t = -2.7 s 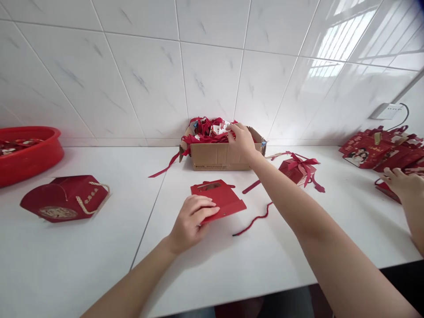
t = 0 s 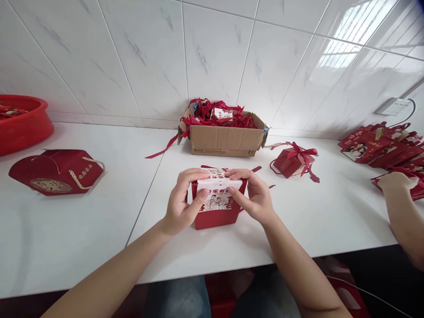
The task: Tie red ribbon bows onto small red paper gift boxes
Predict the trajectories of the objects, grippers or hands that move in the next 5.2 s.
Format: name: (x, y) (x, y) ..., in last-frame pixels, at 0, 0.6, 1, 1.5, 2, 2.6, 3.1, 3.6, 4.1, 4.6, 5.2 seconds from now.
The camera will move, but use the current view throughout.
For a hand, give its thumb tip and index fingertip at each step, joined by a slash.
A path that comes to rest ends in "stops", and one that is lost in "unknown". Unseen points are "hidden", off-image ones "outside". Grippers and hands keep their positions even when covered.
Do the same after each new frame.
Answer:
left hand: (207, 192)/(208, 178) (208, 189)/(189, 173) (207, 191)/(189, 171) (207, 189)/(203, 183) (213, 189)/(208, 183) stops
right hand: (230, 190)/(231, 181) (230, 187)/(231, 176) (228, 190)/(236, 173) (227, 189)/(232, 171) (232, 188)/(236, 176) (226, 189)/(234, 174) (224, 189)/(233, 176) stops

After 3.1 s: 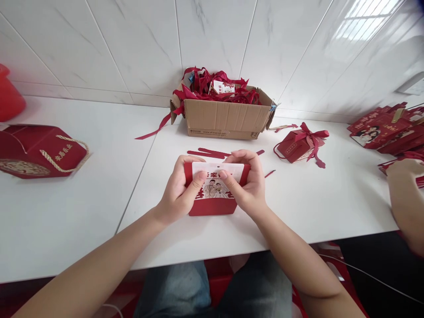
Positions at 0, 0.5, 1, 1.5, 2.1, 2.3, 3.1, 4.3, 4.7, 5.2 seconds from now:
red paper gift box: (214, 191) (214, 191) (214, 190) (214, 190) (214, 191) (214, 191) (207, 196) (212, 193) (210, 196) (209, 197)
white illustrated card: (215, 181) (215, 181) (216, 181) (216, 181) (215, 181) (216, 180) (206, 188) stops
gold strap: (282, 127) (282, 127) (282, 127) (282, 127) (282, 127) (282, 127) (282, 127) (273, 128) (261, 143) (256, 156)
dark red flat strip: (260, 152) (260, 152) (260, 152) (260, 152) (260, 152) (260, 152) (260, 152) (260, 152) (260, 152) (250, 186)
red strap with flared end: hidden hidden hidden hidden hidden hidden hidden (283, 127) (272, 137) (271, 146)
left hand: (204, 173)/(202, 167) (207, 172)/(204, 166) (209, 173)/(204, 165) (208, 173)/(202, 167) (205, 175)/(202, 167) (205, 175)/(202, 167) (203, 178)/(201, 177) (202, 180)/(205, 177) (207, 180)/(202, 180) (207, 181)/(204, 178)
right hand: (222, 173)/(233, 158) (222, 172)/(233, 161) (225, 172)/(234, 162) (224, 174)/(233, 162) (223, 174)/(233, 162) (223, 174)/(233, 162) (223, 182)/(228, 160) (269, 139)/(267, 136) (260, 156)/(253, 156) (249, 164)/(244, 164)

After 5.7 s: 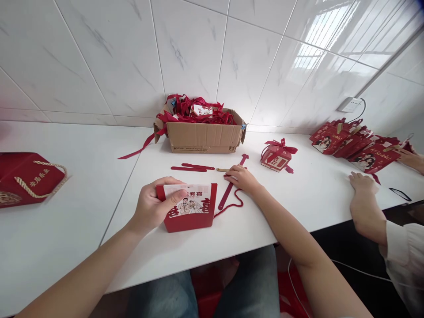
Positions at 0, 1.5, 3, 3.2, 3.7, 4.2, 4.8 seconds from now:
red paper gift box: (189, 208) (188, 235) (189, 231) (189, 232) (188, 234) (193, 220) (198, 216)
white illustrated card: (189, 200) (198, 232) (199, 225) (200, 226) (199, 226) (204, 206) (202, 205)
left hand: (186, 193)/(183, 191) (207, 199)/(211, 200) (206, 193)/(210, 196) (207, 192)/(210, 199) (212, 197)/(213, 203) (196, 163)/(193, 163) (198, 194)/(199, 192)
right hand: (225, 177)/(224, 177) (213, 205)/(206, 212) (210, 198)/(209, 195) (209, 202)/(215, 198) (210, 200)/(208, 196) (216, 173)/(213, 171) (216, 176)/(213, 175)

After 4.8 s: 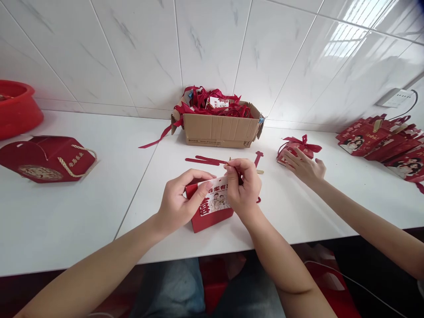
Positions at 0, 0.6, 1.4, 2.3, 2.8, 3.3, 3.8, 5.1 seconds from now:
red paper gift box: (211, 206) (208, 204) (205, 201) (201, 203) (205, 194) (217, 189) (209, 185) (212, 193)
white illustrated card: (215, 196) (208, 195) (206, 192) (200, 198) (207, 195) (218, 192) (216, 190) (218, 200)
red ribbon handle strap: hidden hidden hidden hidden hidden (233, 208) (234, 209) (250, 204)
left hand: (211, 185)/(213, 183) (209, 185)/(208, 180) (206, 184)/(202, 180) (208, 200)/(205, 194) (214, 204)/(214, 199) (215, 204)/(217, 205) (212, 201)/(216, 207) (220, 214)/(216, 218)
right hand: (230, 168)/(227, 166) (224, 174)/(221, 173) (219, 188)/(216, 189) (216, 194)/(217, 193) (220, 199)/(224, 206) (271, 202)/(260, 216) (242, 214)/(244, 203) (254, 195)/(252, 189)

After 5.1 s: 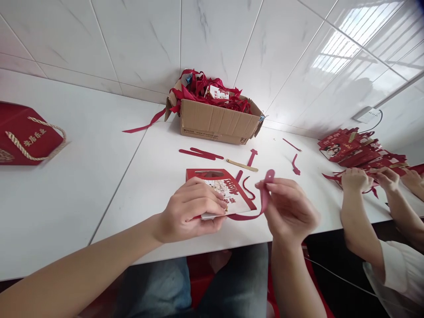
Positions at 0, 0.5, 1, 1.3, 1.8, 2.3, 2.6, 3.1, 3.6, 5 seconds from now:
red ribbon handle strap: (262, 202) (256, 219) (253, 215) (252, 214) (254, 215) (247, 225) (245, 230) (247, 224) stops
left hand: (227, 212)/(224, 216) (227, 217)/(228, 220) (227, 216)/(226, 218) (227, 217)/(226, 219) (227, 216)/(228, 219) (228, 215)/(229, 213) (227, 217)/(229, 212) (228, 218)/(229, 213) (228, 219)/(228, 214) (228, 215)/(232, 205)
right hand: (264, 193)/(269, 187) (244, 210)/(245, 203) (238, 208)/(238, 202) (237, 207)/(236, 200) (242, 209)/(238, 209) (239, 221)/(234, 224) (236, 222)/(231, 227) (230, 230)/(231, 208) (228, 224)/(227, 209) (228, 218)/(226, 207)

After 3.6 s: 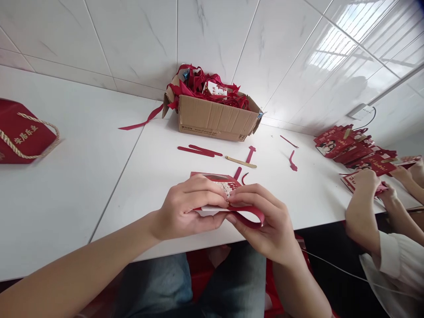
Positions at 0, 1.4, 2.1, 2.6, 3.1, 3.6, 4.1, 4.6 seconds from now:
red paper gift box: (217, 189) (221, 188) (216, 189) (221, 201) (225, 200) stops
red ribbon handle strap: (248, 216) (251, 217) (251, 208) (250, 187) (252, 179) (249, 179) (245, 174) (246, 177)
left hand: (229, 214)/(229, 210) (229, 211)/(233, 200) (225, 203)/(230, 198) (222, 184)/(219, 177) stops
right hand: (230, 219)/(229, 204) (229, 213)/(228, 202) (228, 207)/(227, 197) (229, 189)/(228, 184) (232, 184)/(235, 181) (248, 185)/(238, 183) (232, 188)/(233, 179) (233, 189)/(236, 176)

